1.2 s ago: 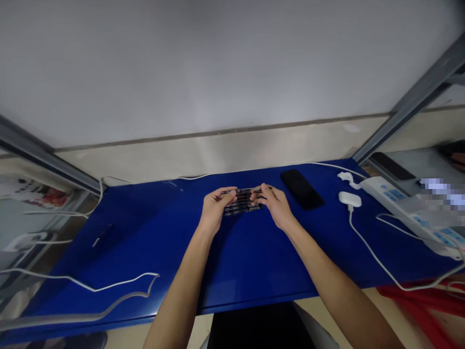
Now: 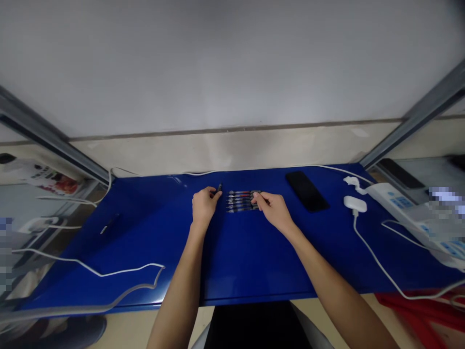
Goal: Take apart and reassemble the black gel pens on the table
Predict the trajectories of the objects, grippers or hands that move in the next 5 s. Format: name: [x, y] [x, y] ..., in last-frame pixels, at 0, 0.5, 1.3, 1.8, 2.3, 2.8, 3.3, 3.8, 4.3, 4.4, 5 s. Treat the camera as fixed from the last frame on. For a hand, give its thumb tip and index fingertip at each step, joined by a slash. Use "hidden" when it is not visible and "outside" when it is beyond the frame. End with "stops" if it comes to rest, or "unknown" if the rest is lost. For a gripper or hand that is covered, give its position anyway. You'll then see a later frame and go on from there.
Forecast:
black gel pen: [216, 193] [220, 199] [223, 199] [224, 199] [224, 199] [217, 196] [198, 195] [195, 194] stops
left hand: [221, 192]/[217, 192] [222, 199]/[221, 197] [225, 200]/[225, 196] [225, 199]/[224, 196] [225, 200]/[224, 195] [215, 198]/[216, 195] [197, 198]/[197, 197] [195, 193]/[193, 195] [237, 212]/[228, 205] [235, 215]/[228, 206] [233, 213]/[226, 208]
right hand: [255, 194]/[252, 204] [259, 192]/[257, 203] [267, 186]/[264, 198] [271, 184]/[267, 196] [272, 184]/[267, 196] [273, 183]/[269, 194] [279, 180]/[273, 191] [253, 204]/[255, 209] [253, 208]/[254, 208] [254, 207]/[256, 206] [261, 202]/[266, 198]

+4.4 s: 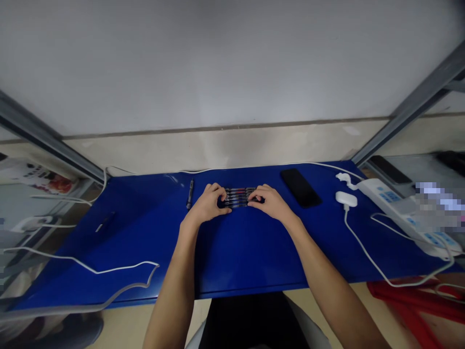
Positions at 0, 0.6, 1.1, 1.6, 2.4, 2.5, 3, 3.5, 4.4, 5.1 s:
left hand: [231, 210]/[223, 202] [228, 209]/[221, 204] [228, 208]/[221, 203] [228, 207]/[221, 203] [232, 210]/[230, 181] stops
right hand: [249, 202]/[251, 202] [256, 197]/[260, 194] [256, 200]/[259, 196] [256, 200]/[258, 195] [252, 210]/[250, 181] [253, 209]/[250, 180] stops

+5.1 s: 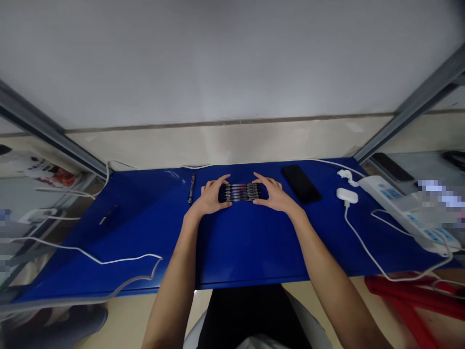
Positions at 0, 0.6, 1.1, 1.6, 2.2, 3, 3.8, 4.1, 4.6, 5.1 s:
black gel pen with clear barrel: hidden hidden hidden hidden [241, 202] [246, 186] [244, 185] [244, 185] stops
left hand: [230, 204]/[231, 176] [230, 204]/[231, 176] [211, 180]/[208, 173] [193, 181]/[191, 182] [218, 179]/[218, 184] [241, 189]/[243, 185] [238, 186]/[236, 192] [238, 186]/[236, 191] [238, 186]/[238, 190] [245, 193]/[244, 188]
right hand: [255, 200]/[253, 174] [255, 200]/[253, 175] [256, 192]/[257, 171] [260, 187]/[259, 174] [253, 205]/[255, 202] [259, 183]/[257, 188] [256, 186]/[250, 187] [256, 186]/[252, 174] [254, 189]/[254, 169] [253, 189]/[250, 183]

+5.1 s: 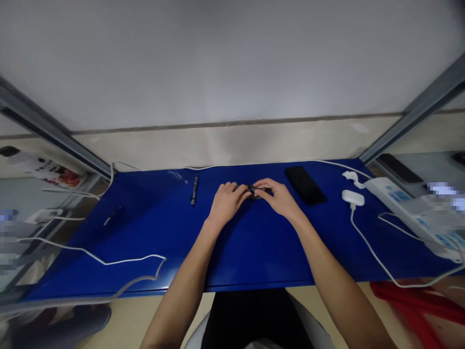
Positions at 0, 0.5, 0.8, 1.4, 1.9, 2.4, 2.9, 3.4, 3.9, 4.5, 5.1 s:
left hand: [249, 194]/[248, 190] [245, 190]/[242, 194] [245, 189]/[240, 193] [239, 185]/[235, 190] [240, 186]/[236, 191] [249, 192]/[239, 196] [240, 184]/[233, 196] stops
right hand: [257, 191]/[254, 185] [260, 188]/[257, 186] [266, 182]/[263, 181] [272, 188]/[275, 189] [270, 186]/[272, 187] [260, 185]/[261, 197] [266, 180]/[268, 193] [266, 180]/[267, 194] [264, 182]/[264, 193] [261, 185]/[262, 188] [263, 183]/[262, 192]

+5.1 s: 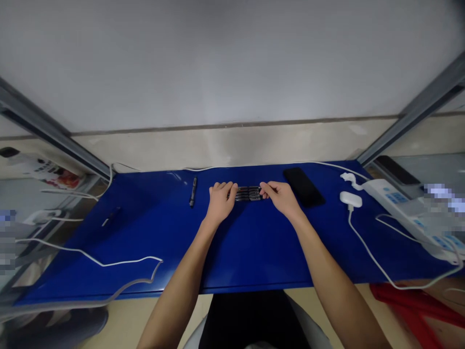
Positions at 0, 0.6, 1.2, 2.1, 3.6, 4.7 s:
left hand: [236, 185]/[233, 196] [236, 186]/[233, 196] [236, 186]/[234, 196] [236, 186]/[233, 196] [237, 187]/[235, 194] [247, 193]/[244, 194]
right hand: [261, 184]/[260, 193] [259, 187]/[259, 190] [260, 186]/[260, 193] [259, 188]/[259, 190] [272, 192]/[279, 197] [253, 192]/[252, 192]

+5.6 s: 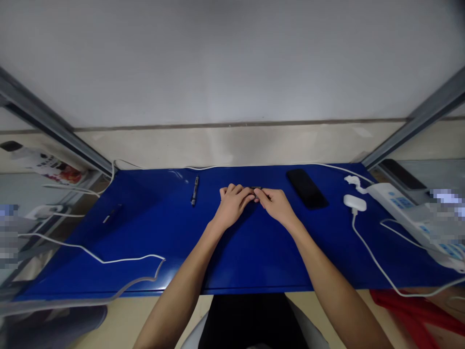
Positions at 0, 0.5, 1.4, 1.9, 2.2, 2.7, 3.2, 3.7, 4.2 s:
black gel pen with clear barrel: [251, 190] [251, 190] [251, 189] [251, 189] [251, 190] [250, 185] [253, 187] [270, 195] [268, 196]
left hand: [253, 196]/[253, 194] [251, 193]/[251, 194] [254, 198]/[252, 195] [249, 193]/[249, 192] [249, 193]/[248, 195] [251, 191]/[253, 190] [245, 185]/[247, 193] [263, 198]/[264, 214] [249, 187]/[266, 201]
right hand: [255, 191]/[256, 201] [255, 192]/[257, 197] [256, 192]/[260, 199] [257, 190]/[256, 191] [258, 190]/[260, 199] [257, 190]/[254, 186] [269, 182]/[264, 184] [292, 174]/[281, 191] [293, 175]/[291, 188]

